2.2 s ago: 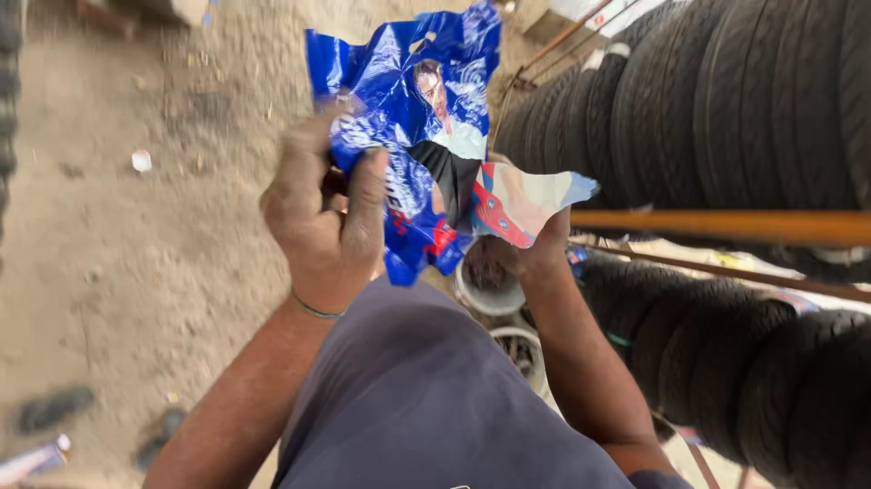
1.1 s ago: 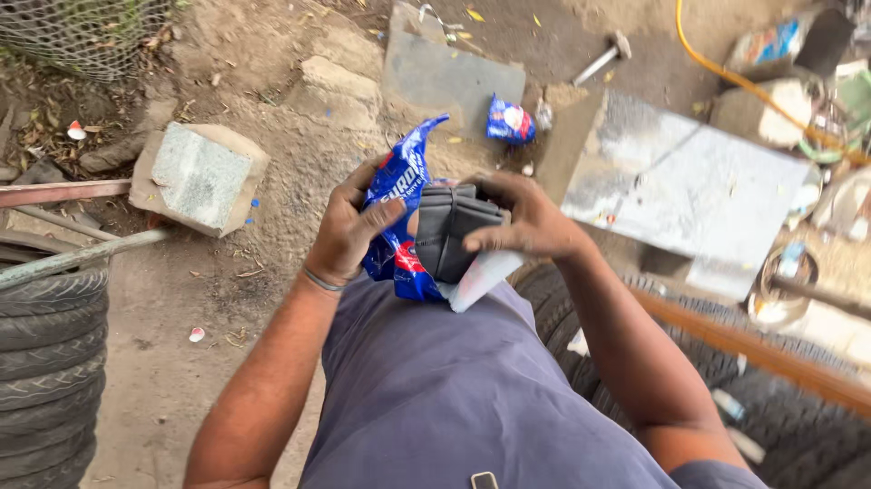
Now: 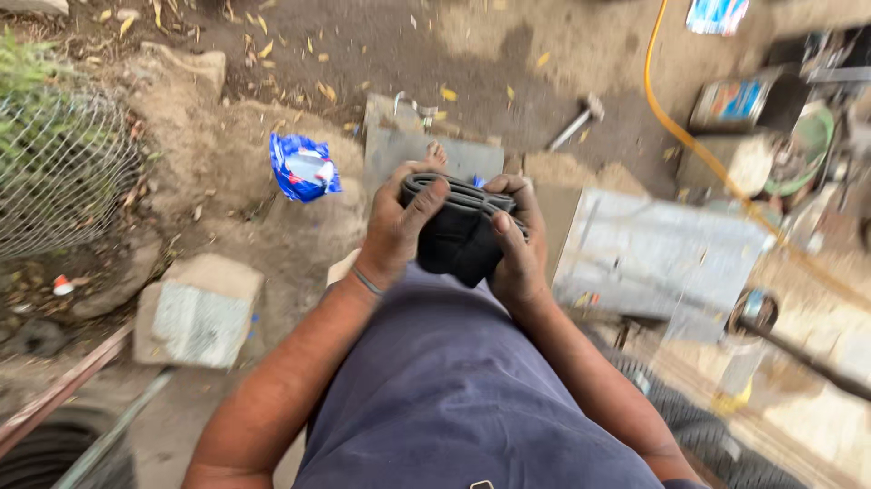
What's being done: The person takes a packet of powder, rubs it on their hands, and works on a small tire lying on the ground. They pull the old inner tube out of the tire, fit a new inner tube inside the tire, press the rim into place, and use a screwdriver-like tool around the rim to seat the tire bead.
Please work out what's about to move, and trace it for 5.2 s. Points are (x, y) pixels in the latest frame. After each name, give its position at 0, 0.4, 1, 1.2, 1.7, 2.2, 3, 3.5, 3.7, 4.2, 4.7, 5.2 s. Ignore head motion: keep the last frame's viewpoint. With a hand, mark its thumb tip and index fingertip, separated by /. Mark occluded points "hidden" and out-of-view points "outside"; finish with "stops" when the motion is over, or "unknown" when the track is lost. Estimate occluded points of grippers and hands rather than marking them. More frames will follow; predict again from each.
new creased black inner tube: (459, 228) (467, 17) outside outside outside outside hidden outside outside outside outside outside
black rubber band: (459, 204) (473, 22) outside outside outside outside hidden hidden hidden hidden hidden hidden
left hand: (428, 190)/(429, 177) outside outside outside outside outside unknown
right hand: (509, 214)/(495, 188) outside outside outside outside outside unknown

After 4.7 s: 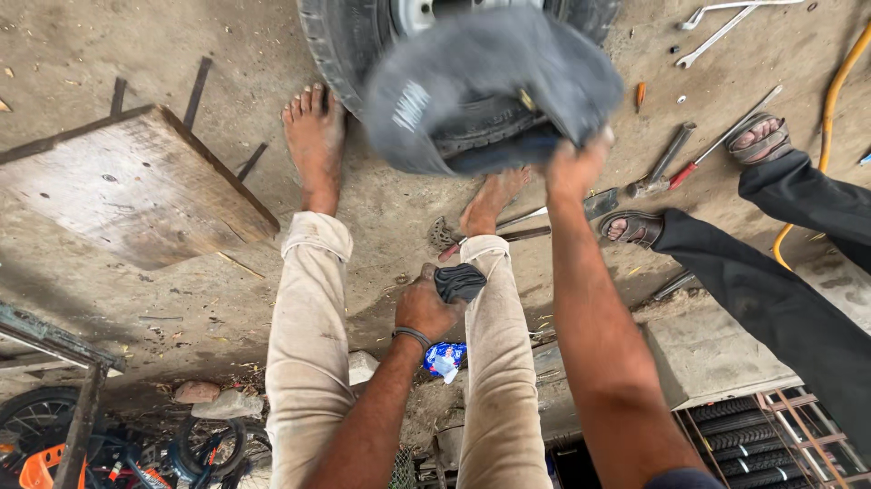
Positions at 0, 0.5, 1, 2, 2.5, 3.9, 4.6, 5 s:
new creased black inner tube: (459, 283) (430, 231) (414, 197) (398, 246) (375, 228) (378, 231) (372, 231) (369, 228)
old grey inner tube with white lettering: (490, 88) (509, 197) stops
left hand: (458, 302)/(431, 273) (431, 254)/(410, 244) (379, 248)/(385, 234) (379, 280)/(370, 247) (381, 281)/(386, 274) (377, 269)/(377, 270) (375, 273)/(371, 276) (371, 273)/(372, 271)
right hand: (570, 125)/(616, 85) (437, 275)/(463, 216) (498, 185)/(496, 184) (406, 281)/(413, 261) (409, 264)/(397, 285) (398, 241)/(408, 245) (402, 248)/(405, 248) (396, 253)/(405, 243)

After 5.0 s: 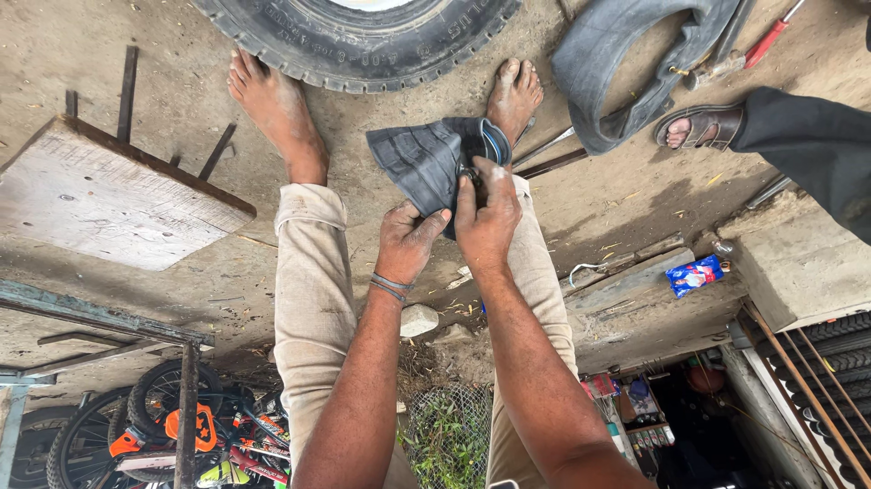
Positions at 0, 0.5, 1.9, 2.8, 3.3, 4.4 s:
new creased black inner tube: (435, 160) (437, 159) (468, 157) (521, 45) stops
small tire with white rim: (358, 22) (358, 22) (358, 22) (358, 22) outside (262, 115)
left hand: (446, 214)/(447, 212) (444, 209)/(444, 208) (432, 224)/(450, 225) (396, 195)/(411, 198) (354, 183)/(369, 177) (259, 200)/(248, 173)
right hand: (472, 185)/(481, 172) (484, 185)/(489, 181) (535, 144)/(541, 143) (352, 106)/(384, 34) (333, 95)/(398, 76) (339, 111)/(325, 93)

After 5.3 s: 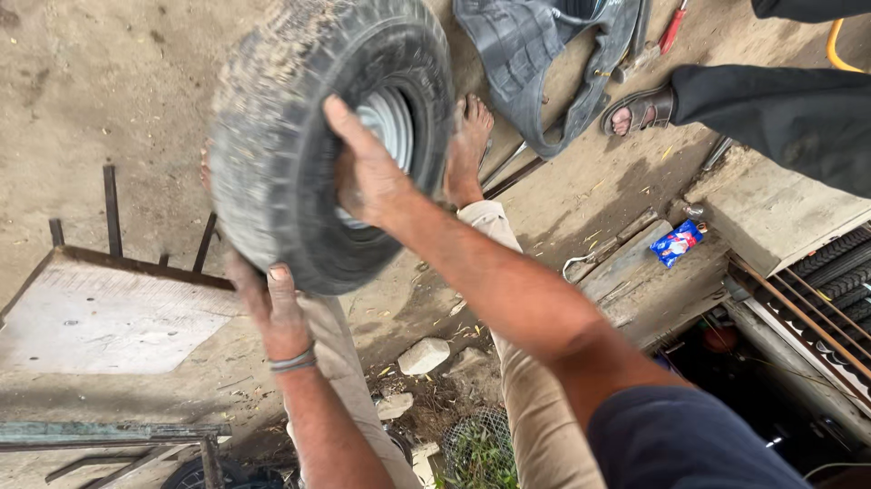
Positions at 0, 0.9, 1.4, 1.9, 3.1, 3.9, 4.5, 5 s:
small tire with white rim: (338, 143) (327, 160) (303, 140) (319, 162) (366, 174) (304, 30) (289, 3) (272, 10)
left hand: (267, 261)/(231, 242) (258, 265)/(239, 247) (206, 281)/(226, 235) (202, 298)/(250, 251) (254, 285)/(288, 236) (264, 238)/(286, 202) (346, 218)/(344, 200) (354, 213)/(351, 195)
right hand: (350, 135)/(313, 138) (348, 294)/(344, 269) (316, 139)/(274, 136) (369, 277)/(361, 263) (431, 155)/(381, 153) (282, 224)/(321, 123) (280, 128)/(302, 27) (377, 128)/(391, 108)

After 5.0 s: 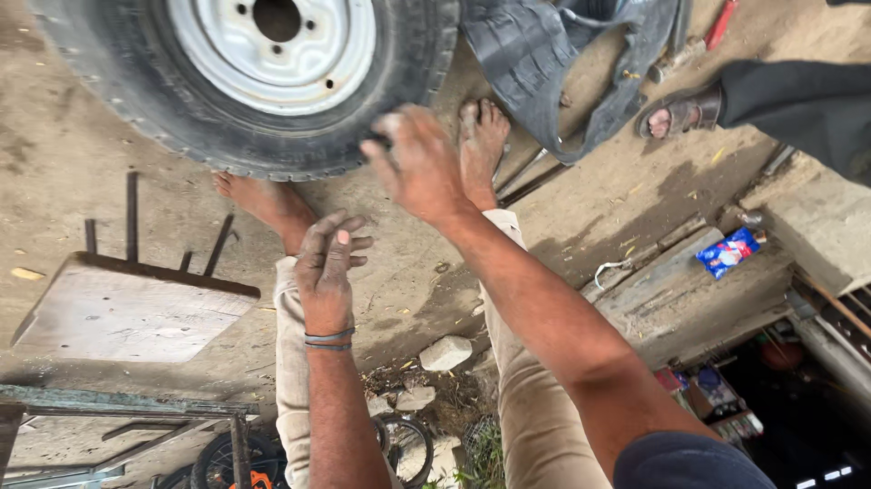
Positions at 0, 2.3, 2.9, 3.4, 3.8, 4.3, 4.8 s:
small tire with white rim: (265, 38) (300, 128) (311, 86) (311, 86) (311, 86) (311, 86) (334, 91)
long red-handled screwdriver: (723, 20) hidden hidden hidden hidden (689, 40) (640, 22)
left hand: (345, 233)/(344, 214) (313, 162)/(309, 156) (383, 198)/(378, 193) (395, 193)/(391, 187) (390, 206)/(386, 200) (425, 187)/(417, 182) (376, 148)/(324, 84)
right hand: (371, 148)/(387, 127) (443, 100)/(456, 99) (510, 168)/(510, 163) (448, 123)/(456, 94) (460, 112)/(465, 93) (663, 14)/(670, 3) outside

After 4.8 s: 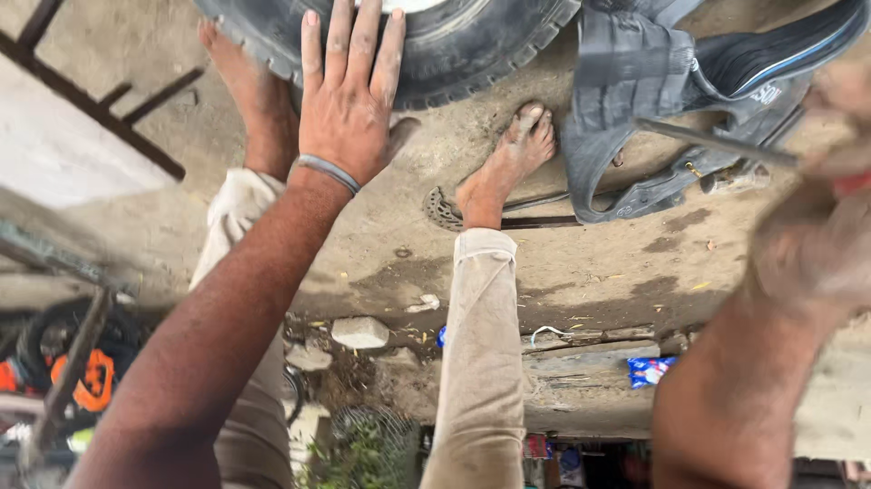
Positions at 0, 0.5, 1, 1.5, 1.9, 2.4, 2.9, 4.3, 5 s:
small tire with white rim: (401, 27) outside outside outside outside stops
long red-handled screwdriver: (762, 153) (641, 143) (535, 134) (545, 97) (540, 101) (505, 112) (512, 97) (496, 149) (530, 100)
long red-handled screwdriver: hidden hidden hidden hidden hidden outside (230, 75) (307, 88) (313, 92)
left hand: (411, 118)/(394, 12) (438, 77)/(445, 3) (456, 109)/(444, 7) outside (367, 61)/(357, 64) (372, 40)/(361, 43) (370, 37)/(344, 33) (296, 123)/(289, 125) (305, 126)/(300, 128)
right hand: (782, 119)/(812, 92) outside (568, 186)/(546, 167) (564, 167)/(545, 160) (553, 175)/(531, 168) (508, 178)/(488, 168) (517, 166)/(499, 159) (485, 228)/(482, 173) (506, 165)/(496, 135)

